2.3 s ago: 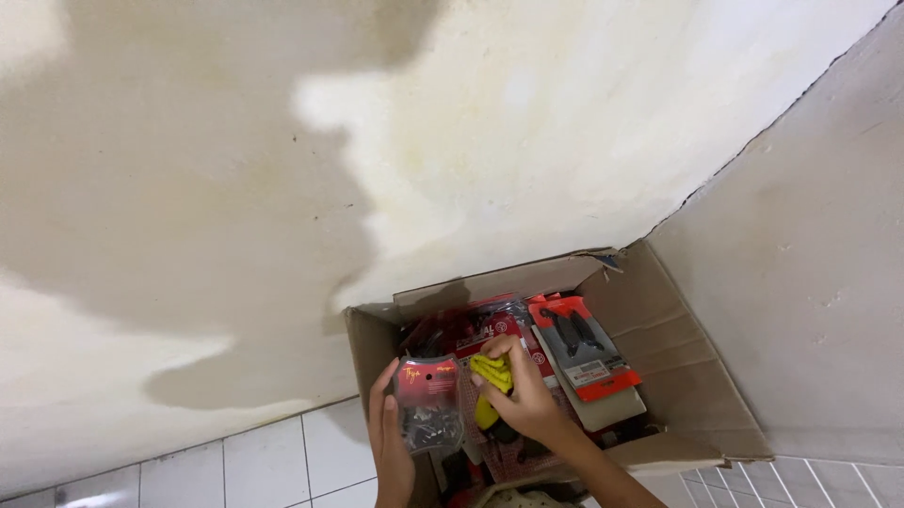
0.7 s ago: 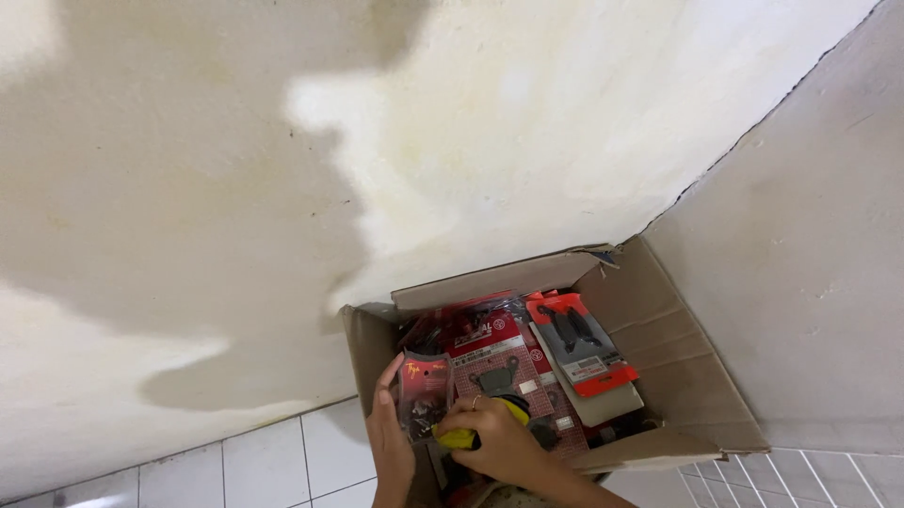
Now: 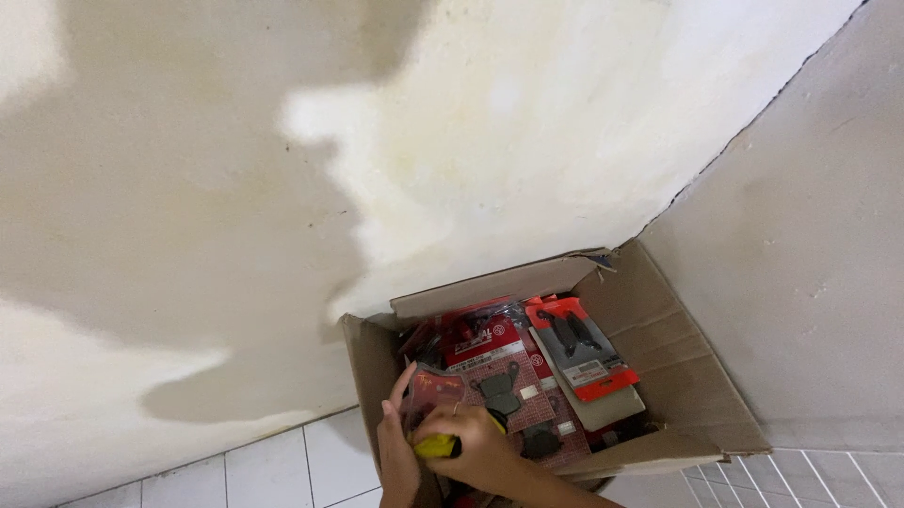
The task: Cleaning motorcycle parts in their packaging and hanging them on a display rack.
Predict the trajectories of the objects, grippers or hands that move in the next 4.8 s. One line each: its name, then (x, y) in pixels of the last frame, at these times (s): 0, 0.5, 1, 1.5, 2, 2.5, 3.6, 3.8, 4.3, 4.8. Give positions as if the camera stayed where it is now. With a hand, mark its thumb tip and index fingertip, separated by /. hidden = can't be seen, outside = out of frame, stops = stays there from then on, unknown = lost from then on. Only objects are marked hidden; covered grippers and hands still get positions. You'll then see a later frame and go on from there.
clear and red blister pack of small parts: (429, 395) (426, 408) (434, 426) (425, 409) (442, 421) (441, 424) (430, 411) (431, 401) (436, 406) (434, 411)
yellow and black cloth: (449, 442) (452, 424) (476, 403) (456, 450) (478, 401) (486, 403) (467, 427) (451, 433) (439, 462) (477, 434)
left hand: (382, 399)/(415, 367) (386, 398)/(417, 370) (385, 396)/(421, 370) (366, 399)/(399, 366) (397, 402)/(419, 371) (397, 403)/(424, 373) (395, 397)/(436, 372) (381, 400)/(424, 368) (372, 402)/(421, 370) (402, 393)/(412, 370)
right hand: (430, 447)/(423, 427) (437, 441)/(432, 420) (450, 417)/(445, 391) (451, 450)/(446, 427) (461, 406)/(456, 382) (460, 418)/(458, 397) (442, 450)/(440, 431) (444, 454)/(440, 433) (418, 466)/(424, 446) (469, 434)/(466, 415)

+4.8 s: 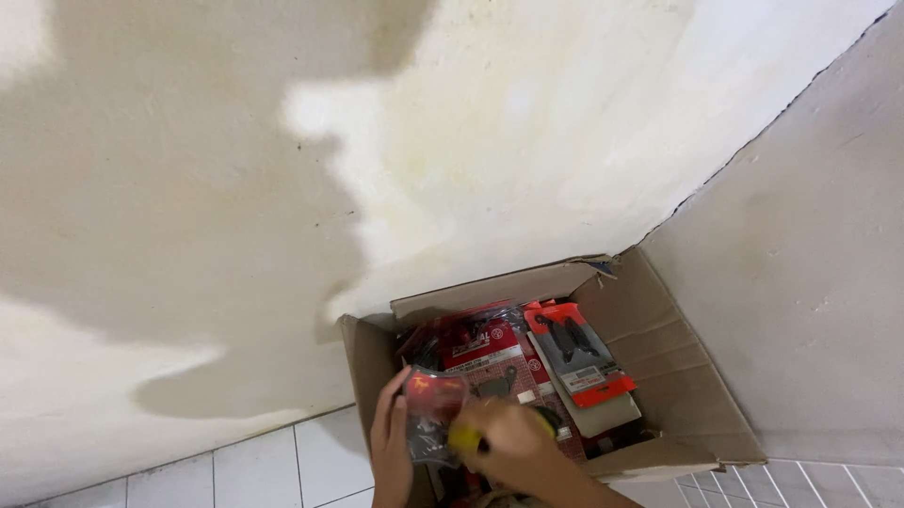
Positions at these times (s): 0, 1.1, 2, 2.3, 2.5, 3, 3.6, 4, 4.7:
clear and red blister pack of small parts: (432, 413) (424, 409) (450, 448) (446, 436) (431, 426) (427, 428) (419, 417) (428, 420) (421, 424)
yellow and black cloth: (475, 437) (441, 428) (476, 404) (485, 410) (484, 414) (465, 430) (479, 437) (478, 415) (458, 429)
left hand: (400, 395)/(410, 371) (384, 397)/(421, 374) (431, 409)/(436, 381) (423, 405)/(431, 382) (415, 397)/(425, 386) (401, 403)/(426, 385) (356, 408)/(394, 373) (373, 399)/(408, 371) (373, 401)/(406, 374)
right hand: (466, 437)/(465, 419) (430, 451)/(428, 431) (455, 415)/(467, 396) (454, 425)/(467, 407) (451, 427)/(458, 407) (447, 453)/(449, 432) (450, 472)/(450, 452) (460, 439)/(458, 423) (440, 446)/(453, 432)

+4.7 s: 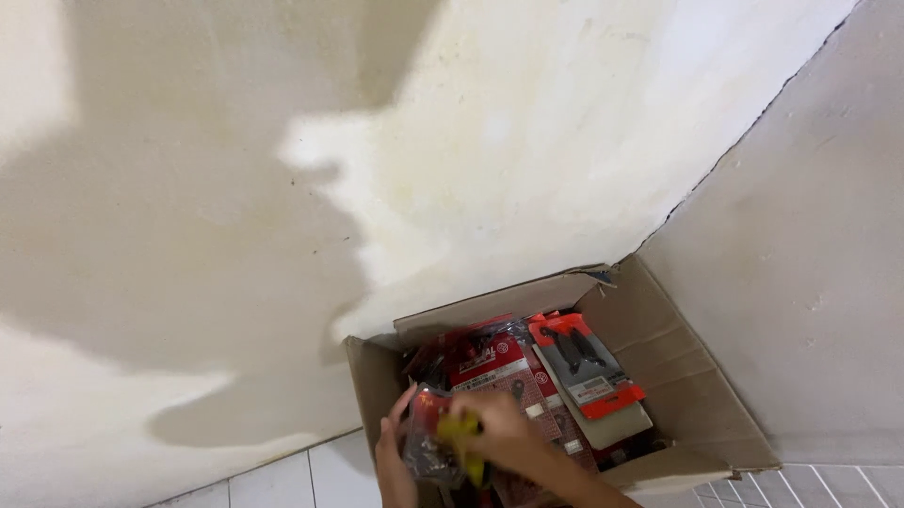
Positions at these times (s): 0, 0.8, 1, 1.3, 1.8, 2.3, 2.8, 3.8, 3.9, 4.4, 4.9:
clear and red blister pack of small parts: (428, 435) (436, 418) (431, 422) (448, 443) (435, 431) (438, 435) (437, 434) (431, 429) (429, 423) (435, 430) (436, 417)
yellow and black cloth: (463, 437) (445, 455) (447, 451) (470, 410) (473, 439) (478, 410) (495, 421) (487, 442) (480, 436) (493, 444) (488, 441)
left hand: (379, 413)/(412, 386) (385, 409)/(432, 384) (390, 410)/(437, 386) (413, 411)/(430, 390) (395, 410)/(415, 385) (400, 414)/(415, 388) (398, 413)/(423, 391) (375, 410)/(424, 385) (375, 411)/(424, 384) (378, 412)/(418, 385) (407, 409)/(401, 385)
right hand: (446, 456)/(459, 441) (429, 458)/(446, 441) (432, 457)/(448, 441) (460, 411)/(476, 404) (455, 456)/(467, 442) (458, 416)/(472, 405) (458, 438)/(466, 425) (449, 476)/(453, 461) (446, 472)/(451, 458) (470, 480)/(470, 468) (473, 425)/(499, 428)

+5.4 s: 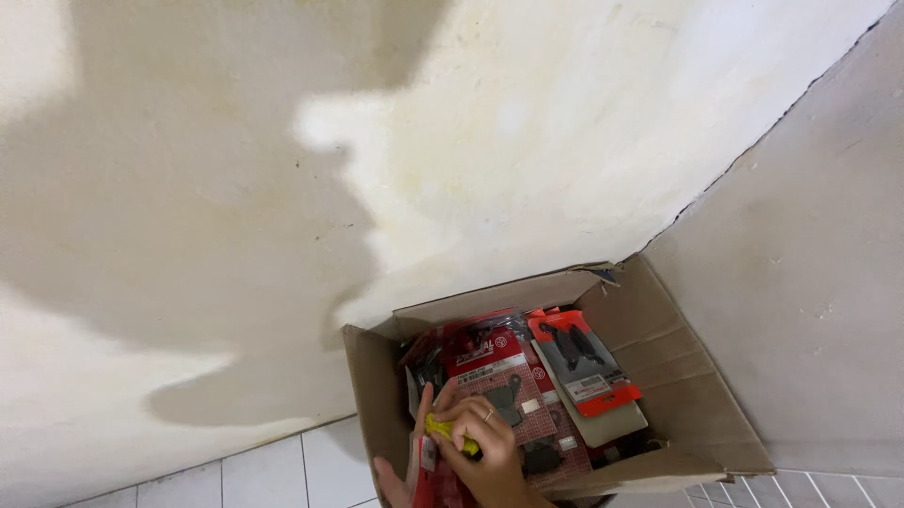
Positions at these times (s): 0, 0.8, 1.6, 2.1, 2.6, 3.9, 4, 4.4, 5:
clear and red blister pack of small parts: (422, 454) (420, 441) (410, 419) (412, 420) (428, 434) (424, 412) (416, 415) (413, 422) (411, 424)
yellow and black cloth: (452, 436) (457, 445) (471, 420) (459, 444) (465, 420) (486, 440) (480, 447) (461, 430) (455, 417)
left hand: (380, 443)/(429, 386) (404, 410)/(431, 398) (375, 393)/(416, 361) (380, 397)/(420, 364) (402, 397)/(443, 372) (395, 385)/(436, 367) (377, 386)/(421, 358) (368, 396)/(415, 360) (366, 409)/(408, 363)
right hand: (435, 433)/(464, 442) (421, 494)/(420, 421) (460, 432)/(457, 388) (445, 444)/(442, 421) (450, 418)/(451, 404) (436, 469)/(435, 466) (432, 478)/(436, 472) (448, 421)/(470, 424) (446, 398)/(471, 407)

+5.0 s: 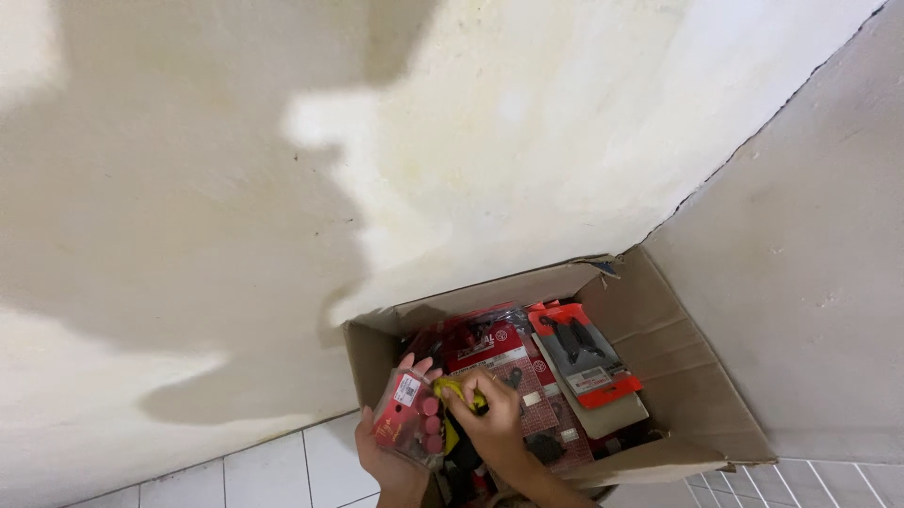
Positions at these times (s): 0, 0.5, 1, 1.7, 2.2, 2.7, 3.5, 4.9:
yellow and black cloth: (455, 412) (457, 418) (460, 424) (456, 422) (453, 418) (443, 447) (431, 466) (420, 446)
left hand: (366, 406)/(407, 359) (351, 407)/(395, 359) (342, 406)/(393, 358) (351, 396)/(402, 356) (360, 391)/(411, 358) (345, 396)/(396, 354) (347, 401)/(403, 357) (364, 411)/(421, 361)
right hand: (446, 393)/(471, 402) (454, 401)/(481, 414) (454, 411)/(484, 424) (450, 425)/(473, 424) (449, 426)/(465, 425) (441, 457)/(459, 461) (425, 477)/(445, 478) (412, 444)/(437, 449)

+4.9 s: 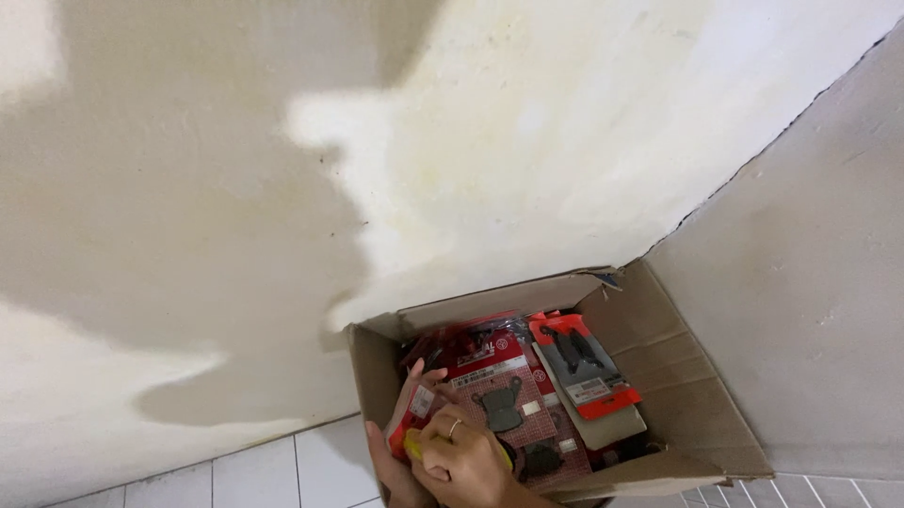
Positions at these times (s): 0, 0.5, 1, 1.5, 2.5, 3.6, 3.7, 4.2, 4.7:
yellow and black cloth: (424, 449) (426, 437) (440, 418) (445, 451) (454, 433) (455, 437) (452, 456) (444, 457) (481, 430)
left hand: (368, 413)/(424, 364) (383, 424)/(417, 364) (396, 419)/(422, 366) (384, 416)/(414, 361) (407, 435)/(433, 370) (372, 424)/(411, 370) (364, 425)/(404, 370) (367, 423)/(400, 374) (394, 410)/(412, 373)
right hand: (416, 446)/(441, 452) (417, 431)/(457, 441) (429, 403)/(464, 412) (432, 464)/(438, 458) (445, 422)/(483, 438) (451, 426)/(486, 449) (449, 447)/(484, 466) (436, 456)/(476, 476) (425, 434)/(442, 440)

